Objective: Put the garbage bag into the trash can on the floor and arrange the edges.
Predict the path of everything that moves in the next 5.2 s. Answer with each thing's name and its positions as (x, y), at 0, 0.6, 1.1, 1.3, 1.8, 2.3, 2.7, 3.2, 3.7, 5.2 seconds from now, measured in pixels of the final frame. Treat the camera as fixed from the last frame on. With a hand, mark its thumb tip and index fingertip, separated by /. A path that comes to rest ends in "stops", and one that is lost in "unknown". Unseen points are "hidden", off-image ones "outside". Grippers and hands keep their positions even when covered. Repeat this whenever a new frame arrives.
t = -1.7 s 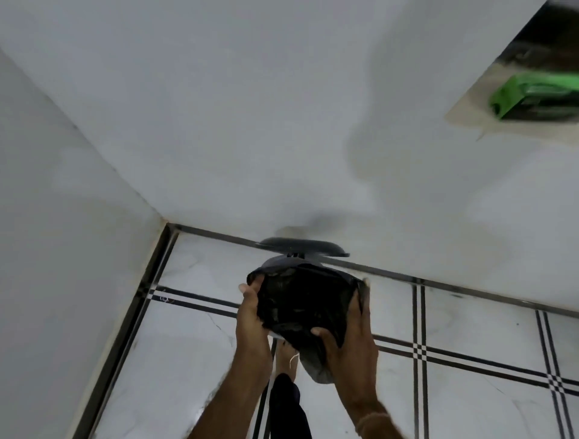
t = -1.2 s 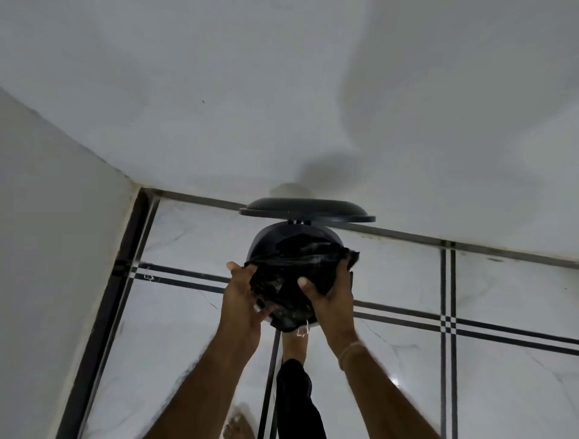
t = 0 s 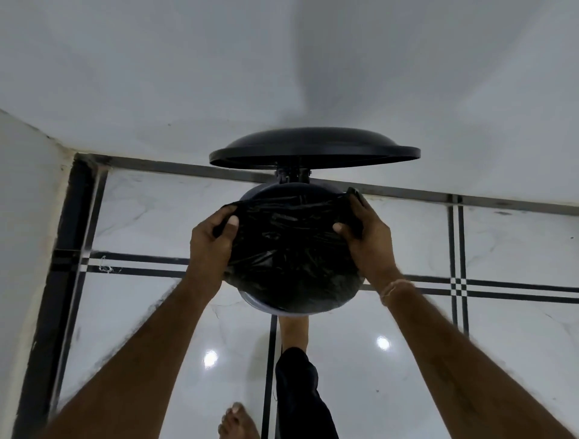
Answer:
black garbage bag: (292, 249) (295, 228) (294, 237) (296, 242) (297, 244) (295, 245) (294, 242) (297, 242) (297, 241) (303, 239)
left hand: (235, 218)/(242, 207) (235, 188)/(238, 218) (236, 262)/(230, 258) (244, 285)/(241, 284) (234, 291)/(238, 296) (243, 294)/(248, 297) (252, 297)/(248, 297) (232, 258)/(233, 263) (234, 229)/(237, 237) (239, 212)/(238, 192)
right hand: (334, 224)/(346, 193) (339, 217)/(342, 221) (352, 259)/(364, 259) (352, 270)/(357, 276) (365, 282)/(359, 290) (341, 303)/(333, 301) (342, 295)/(335, 292) (367, 255)/(354, 262) (362, 225)/(361, 238) (288, 237)/(294, 227)

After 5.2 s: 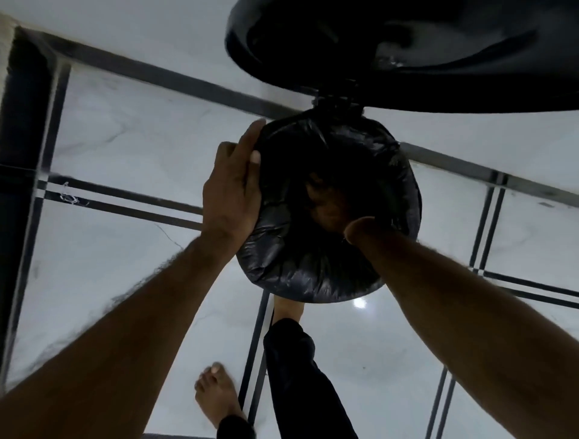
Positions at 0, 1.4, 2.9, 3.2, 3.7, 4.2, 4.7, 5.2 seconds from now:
left hand: (250, 153)/(251, 124) (255, 152)/(252, 122) (295, 111)/(292, 130) (285, 106)/(285, 130) (278, 105)/(280, 134) (251, 139)/(260, 159) (227, 192)/(238, 201) (235, 214)/(253, 217)
right hand: (305, 197)/(313, 184) (300, 247)/(311, 229) (396, 166)/(393, 175) (418, 185)/(396, 200) (416, 187)/(398, 207) (413, 191)/(388, 203) (419, 196)/(392, 207) (410, 239)/(382, 238)

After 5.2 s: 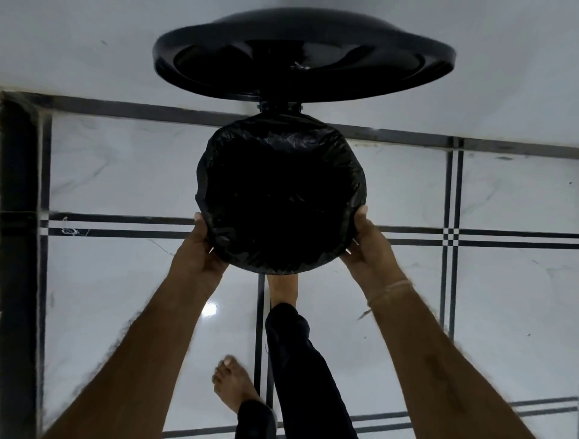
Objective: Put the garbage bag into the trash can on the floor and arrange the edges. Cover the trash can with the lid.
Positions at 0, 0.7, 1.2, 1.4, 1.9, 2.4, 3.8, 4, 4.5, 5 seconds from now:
round black trash can lid: (304, 55) (304, 55) (304, 55) (304, 55) (304, 55) (304, 55) (304, 55) (304, 55) (304, 55) (296, 148)
left hand: (205, 212)/(223, 213) (220, 247)/(241, 242) (208, 231)/(225, 232) (209, 225)/(224, 221) (208, 223)/(227, 219) (197, 168)/(208, 185) (199, 139)/(220, 164) (200, 155)/(216, 173) (123, 58)/(146, 63) (220, 125)/(208, 121)
right hand: (359, 207)/(339, 212) (348, 243)/(323, 242) (356, 224)/(339, 225) (353, 224)/(340, 221) (364, 204)/(348, 210) (353, 152)/(345, 167) (341, 129)/(334, 150) (337, 127)/(334, 159) (466, 68)/(434, 68) (368, 124)/(371, 148)

